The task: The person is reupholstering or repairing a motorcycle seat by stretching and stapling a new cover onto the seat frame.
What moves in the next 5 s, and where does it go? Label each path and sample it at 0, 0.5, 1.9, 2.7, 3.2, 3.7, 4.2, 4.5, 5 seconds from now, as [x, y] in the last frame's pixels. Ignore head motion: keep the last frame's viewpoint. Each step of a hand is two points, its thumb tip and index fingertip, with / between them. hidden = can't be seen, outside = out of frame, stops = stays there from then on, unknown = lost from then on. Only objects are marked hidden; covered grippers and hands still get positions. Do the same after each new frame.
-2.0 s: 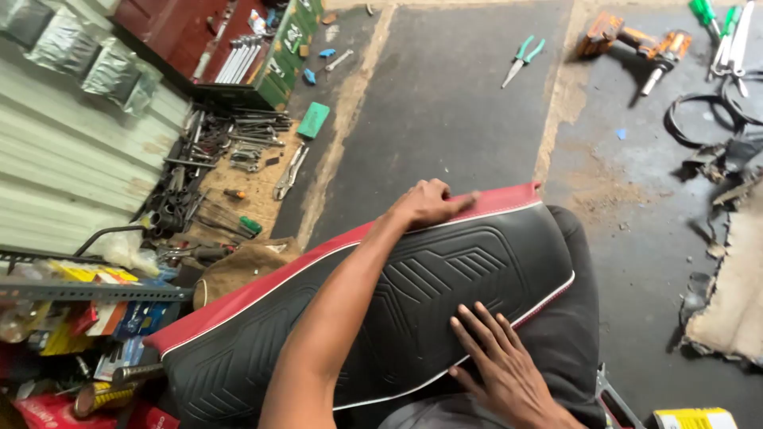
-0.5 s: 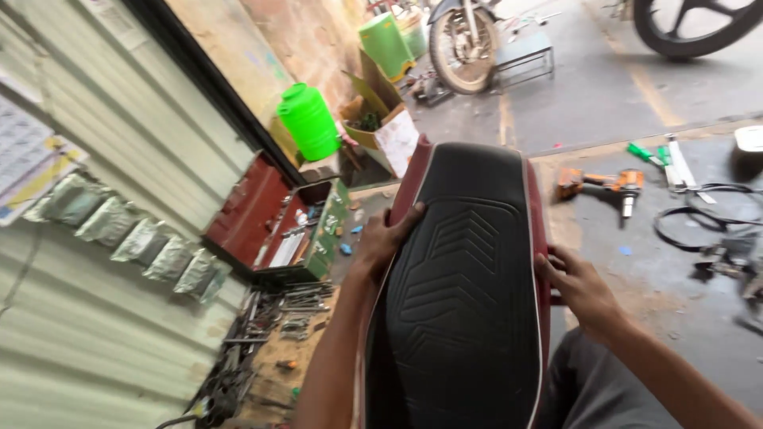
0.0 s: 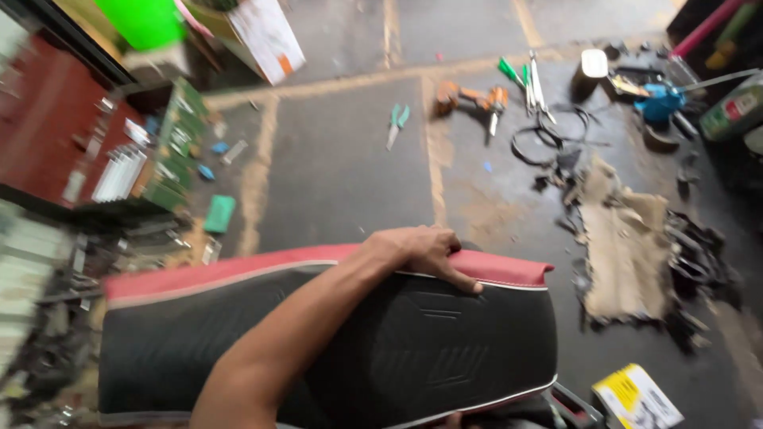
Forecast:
black and red motorcycle seat: [340, 340] [394, 317] [370, 327] [371, 327] [384, 311] [370, 300] [371, 280] [360, 283] [274, 413]
left hand: [475, 288]/[450, 256] [462, 337]/[485, 317] outside/[351, 428] [358, 420]/[359, 418] [402, 401]/[414, 396] [390, 326]/[387, 241] [380, 300]/[389, 269] [414, 318]/[392, 280] [472, 387]/[410, 302]

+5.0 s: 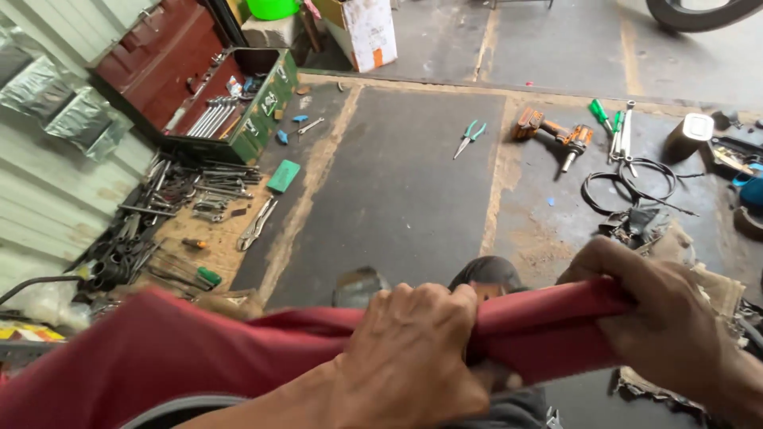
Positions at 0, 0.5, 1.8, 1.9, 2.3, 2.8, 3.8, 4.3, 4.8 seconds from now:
black and red motorcycle seat: [322, 363] [375, 372] [369, 350] [359, 343] [352, 347] [336, 334] [406, 367] [381, 362] [379, 350]
left hand: [508, 372]/[460, 293] [471, 288]/[463, 275] [445, 254]/[453, 242] [439, 249]/[445, 239] [427, 234]/[433, 217] [459, 223]/[457, 226] [490, 291]/[476, 304] [470, 293]/[456, 272] [476, 336]/[449, 319]
right hand: [603, 316]/[579, 279] [521, 266]/[501, 248] [484, 243]/[474, 233] [481, 238]/[470, 229] [467, 228]/[455, 217] [491, 224]/[478, 206] [458, 267]/[466, 272] [447, 264]/[479, 285] [416, 268]/[454, 282]

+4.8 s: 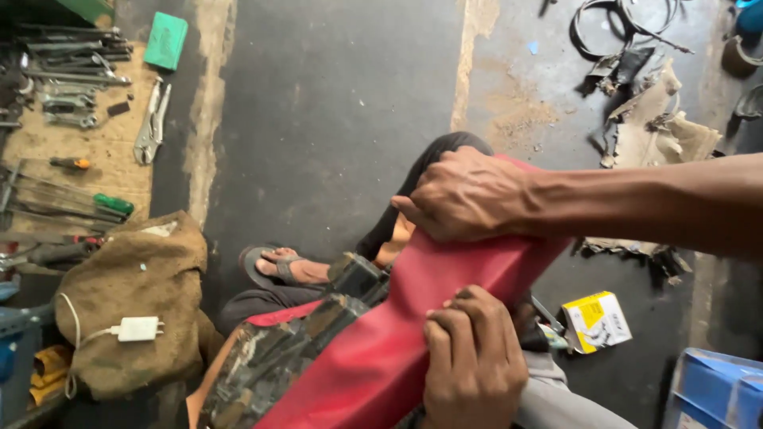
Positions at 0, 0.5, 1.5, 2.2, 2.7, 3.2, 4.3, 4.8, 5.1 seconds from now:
black and red motorcycle seat: [370, 334] [361, 312] [334, 330] [382, 292] [374, 302] [343, 313] [324, 322] [341, 309] [349, 307]
left hand: [496, 300]/[456, 280] [510, 261]/[461, 237] [524, 229]/[454, 144] [511, 168]/[437, 129] [443, 95]/[415, 122] [436, 82]/[419, 105] [480, 125]/[432, 154] [512, 204]/[421, 133] [482, 185]/[423, 141]
right hand: [402, 210]/[454, 217] [390, 193]/[438, 204] [610, 75]/[627, 23] [562, 297]/[584, 249] [486, 260]/[497, 180] [465, 174]/[460, 132] [446, 152]/[445, 139] [442, 128]/[448, 133] [478, 176]/[456, 148]

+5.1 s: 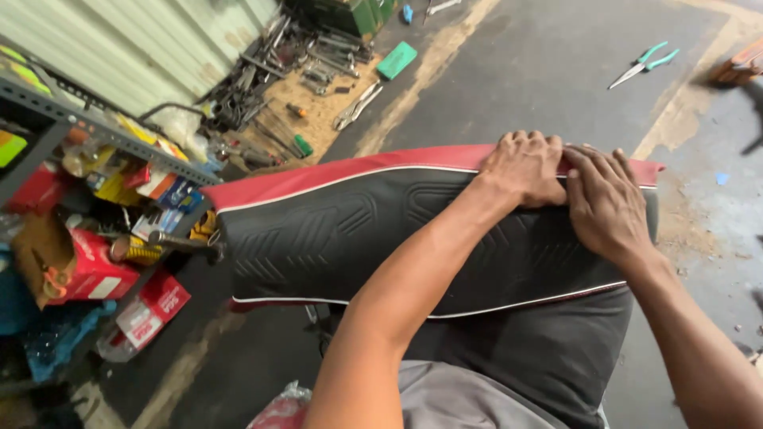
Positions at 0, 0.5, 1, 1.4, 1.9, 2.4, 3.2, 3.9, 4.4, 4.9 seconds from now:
black and red motorcycle seat: [423, 232] [430, 234] [433, 229] [396, 238] [387, 224] [395, 212] [389, 221] [410, 221] [393, 208] [388, 214]
left hand: [579, 193]/[547, 145] [611, 152]/[561, 132] [622, 134]/[584, 142] [579, 233]/[547, 161] [551, 222]/[534, 140] [573, 134]/[533, 136] [572, 144]/[541, 141] [570, 136]/[539, 144] [563, 139]/[539, 148] [569, 143]/[528, 160]
right hand: [578, 169]/[571, 146] [581, 192]/[578, 157] unknown

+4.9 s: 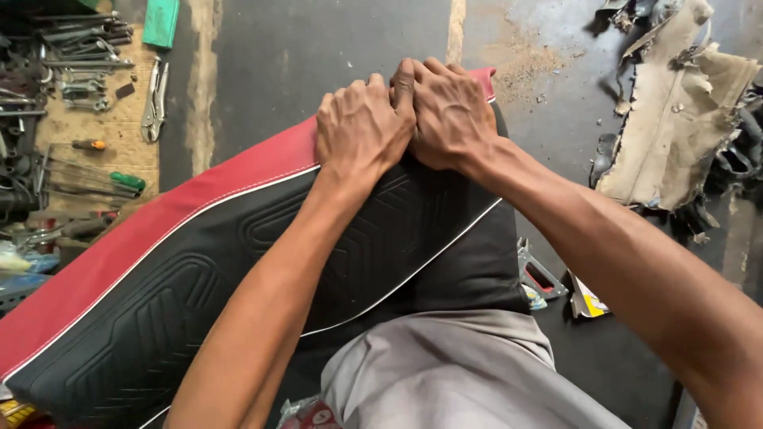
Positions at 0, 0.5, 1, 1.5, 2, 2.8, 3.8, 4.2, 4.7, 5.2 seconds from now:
black and red motorcycle seat: [268, 256] [266, 265] [261, 270] [255, 270] [265, 263] [259, 265] [293, 89] [327, 117] [332, 130] [330, 138]
left hand: [410, 68]/[382, 103] [409, 96]/[384, 92] [444, 190]/[384, 101] [414, 122]/[382, 103] [393, 59]/[376, 108] [427, 176]/[368, 81] outside outside outside outside
right hand: [398, 108]/[406, 96] [405, 109]/[408, 89] [415, 96]/[418, 99] [430, 179]/[435, 124] [393, 109]/[390, 85] [429, 78]/[424, 61] outside outside outside outside

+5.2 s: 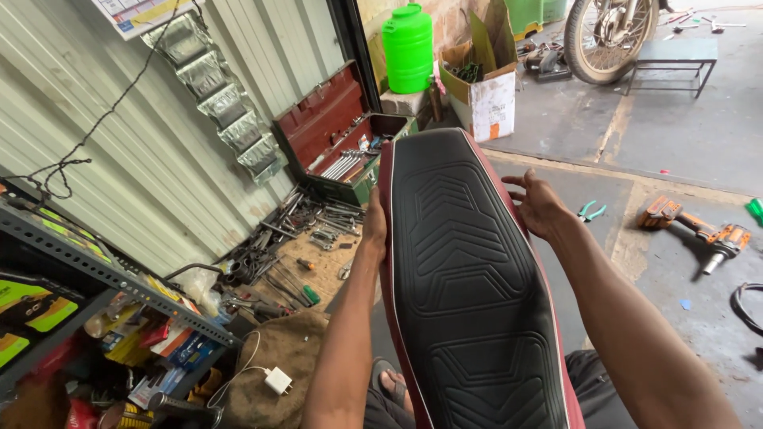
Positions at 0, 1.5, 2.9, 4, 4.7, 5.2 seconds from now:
black and red motorcycle seat: [471, 298] [490, 311] [522, 384] [541, 411] [573, 396] [547, 406]
left hand: [374, 189]/[387, 192] [388, 179]/[406, 179] [696, 385]/[634, 344] outside outside outside
right hand: [532, 169]/[501, 180] [564, 278]/[542, 248] outside outside outside outside

